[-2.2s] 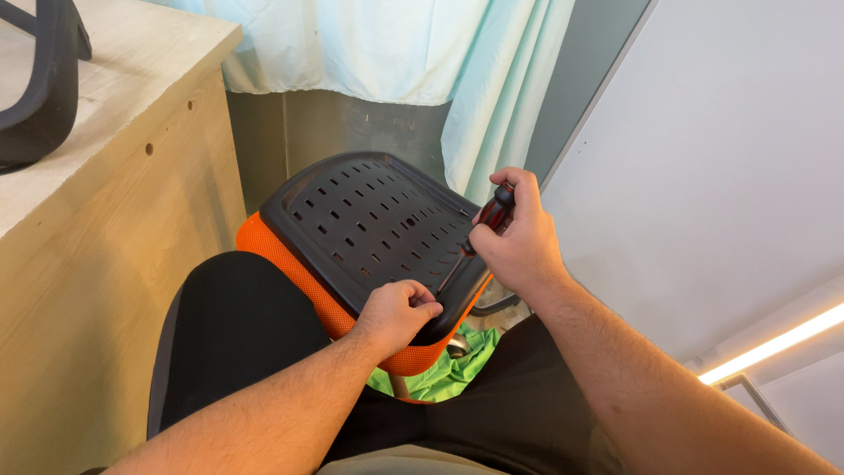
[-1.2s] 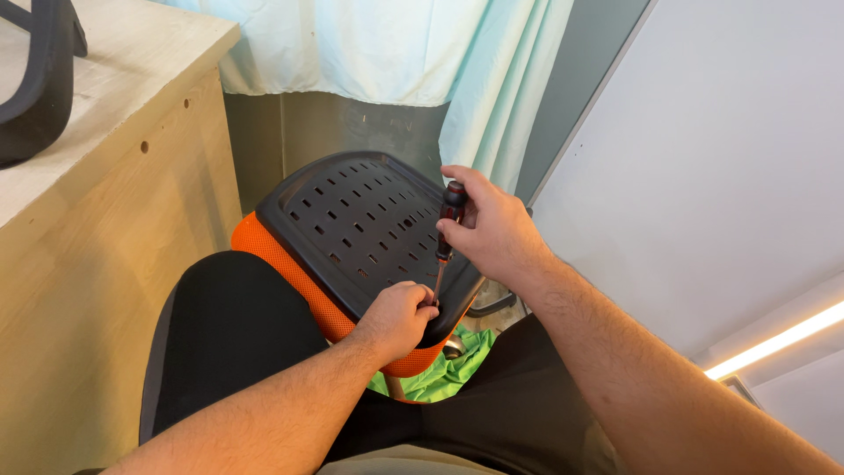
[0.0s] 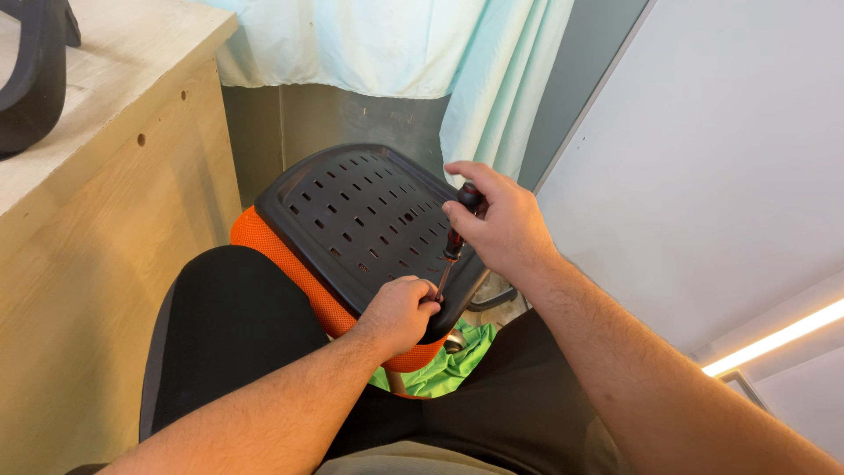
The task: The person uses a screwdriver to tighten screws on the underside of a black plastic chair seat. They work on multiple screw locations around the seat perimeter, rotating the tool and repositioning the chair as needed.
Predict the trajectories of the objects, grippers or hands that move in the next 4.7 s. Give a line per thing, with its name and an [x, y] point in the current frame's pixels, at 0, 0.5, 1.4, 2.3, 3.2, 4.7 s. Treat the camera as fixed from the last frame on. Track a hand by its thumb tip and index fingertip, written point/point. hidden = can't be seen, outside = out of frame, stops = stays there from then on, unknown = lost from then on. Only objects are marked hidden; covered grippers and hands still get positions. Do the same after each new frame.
red and black screwdriver: [456, 237] [461, 234] [475, 223] [470, 224] [463, 223] [471, 225]
left hand: [440, 307]/[436, 303] [449, 295]/[448, 283] [472, 232]/[480, 232] [472, 245]/[463, 233] [473, 239]/[468, 244] [473, 243]/[460, 231]
right hand: [454, 210]/[454, 173] [467, 196]/[454, 172] [497, 183]/[471, 185] [491, 182]/[473, 183] [476, 184]/[462, 173] [479, 191]/[475, 167]

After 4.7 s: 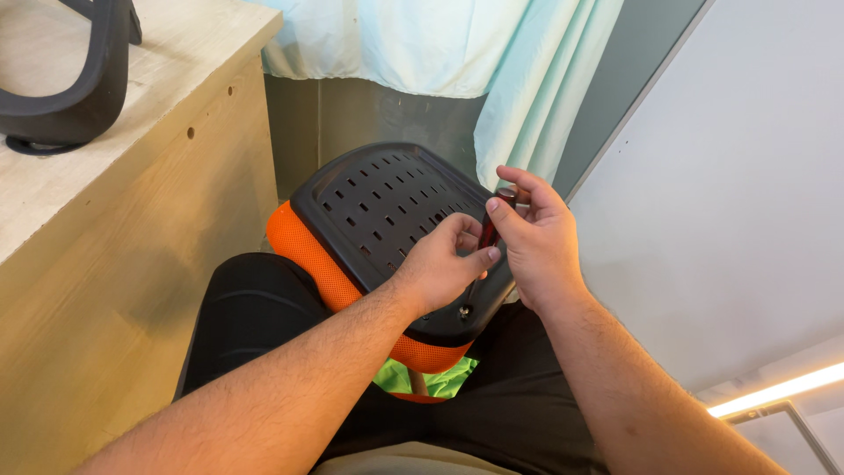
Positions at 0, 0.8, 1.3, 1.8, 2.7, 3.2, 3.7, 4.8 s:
left hand: [492, 253]/[479, 240] [495, 253]/[502, 247] [488, 252]/[494, 250] [493, 251]/[493, 248] [485, 248]/[495, 246] [491, 253]/[489, 247] [488, 248]/[493, 247] [484, 262]/[485, 257]
right hand: [499, 200]/[497, 176] [533, 197]/[508, 194] [527, 197]/[509, 190] [509, 199]/[498, 190] [516, 201]/[501, 192] [509, 195]/[499, 192] [521, 198]/[502, 193] [517, 210]/[491, 206]

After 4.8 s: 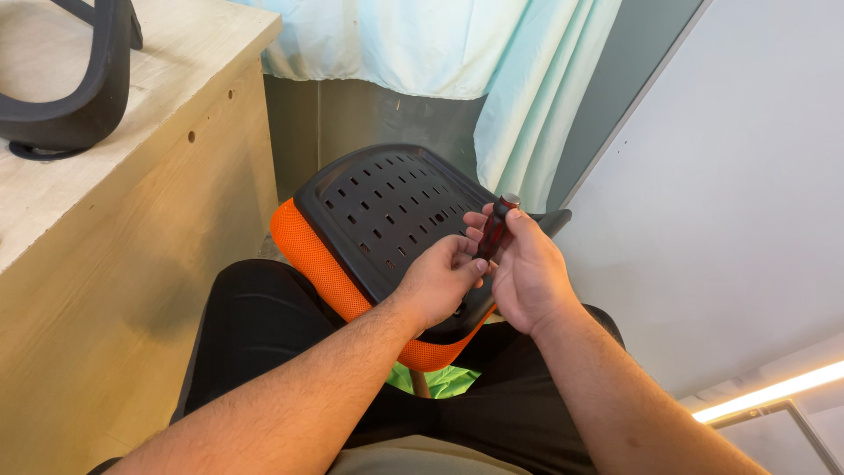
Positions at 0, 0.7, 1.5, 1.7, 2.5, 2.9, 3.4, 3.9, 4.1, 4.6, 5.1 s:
red and black screwdriver: [491, 237] [497, 241] [477, 238] [482, 239] [489, 238] [484, 240] [495, 258] [478, 248] stops
left hand: [483, 263]/[484, 258] [484, 262]/[495, 261] [470, 265]/[485, 263] [472, 265]/[481, 256] [473, 262]/[487, 259] [485, 267]/[487, 259] [487, 283]/[478, 266] [482, 279]/[472, 263] [481, 276]/[477, 264] [483, 276]/[476, 266] [471, 333]/[454, 292]
right hand: [514, 211]/[489, 207] [523, 205]/[499, 208] [508, 206]/[493, 202] [502, 213]/[488, 198] [517, 203]/[496, 196] [504, 207]/[490, 194] [494, 217]/[481, 210] [486, 226]/[470, 206] [479, 226]/[468, 202] [482, 228]/[479, 190] [487, 227]/[491, 208]

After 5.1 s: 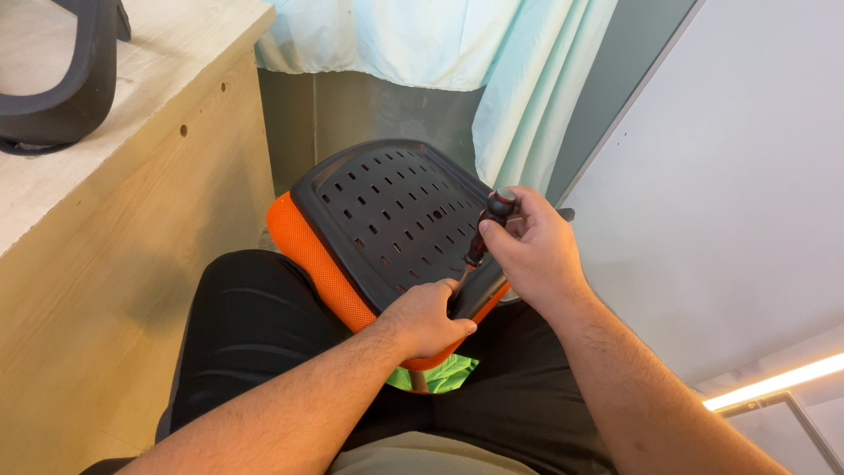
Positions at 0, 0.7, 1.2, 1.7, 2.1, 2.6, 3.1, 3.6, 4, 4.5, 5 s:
red and black screwdriver: [481, 241] [484, 239] [495, 242] [492, 243] [479, 250] [460, 258] [440, 251] [449, 261] [472, 285] [511, 272] [512, 274]
black and orange chair seat: [396, 230] [412, 219] [430, 222] [438, 216] [448, 224] [455, 228] [456, 229] [453, 234] stops
left hand: [472, 329]/[454, 288] [427, 278]/[428, 244] [394, 268]/[409, 245] [429, 270]/[447, 230] [423, 240]/[405, 216] [455, 266]/[458, 244] [436, 261]/[438, 239] [455, 278]/[453, 258] [457, 296]/[459, 280] [450, 298]/[458, 297] [458, 309]/[464, 310]
right hand: [489, 222]/[493, 203] [498, 246]/[506, 218] [508, 256]/[512, 231] [501, 258]/[514, 239] [482, 263]/[489, 241] [472, 279]/[470, 256] [458, 323]/[456, 322] [462, 328]/[458, 323] [463, 302]/[465, 271] [528, 257]/[539, 242] [533, 249]/[543, 236]

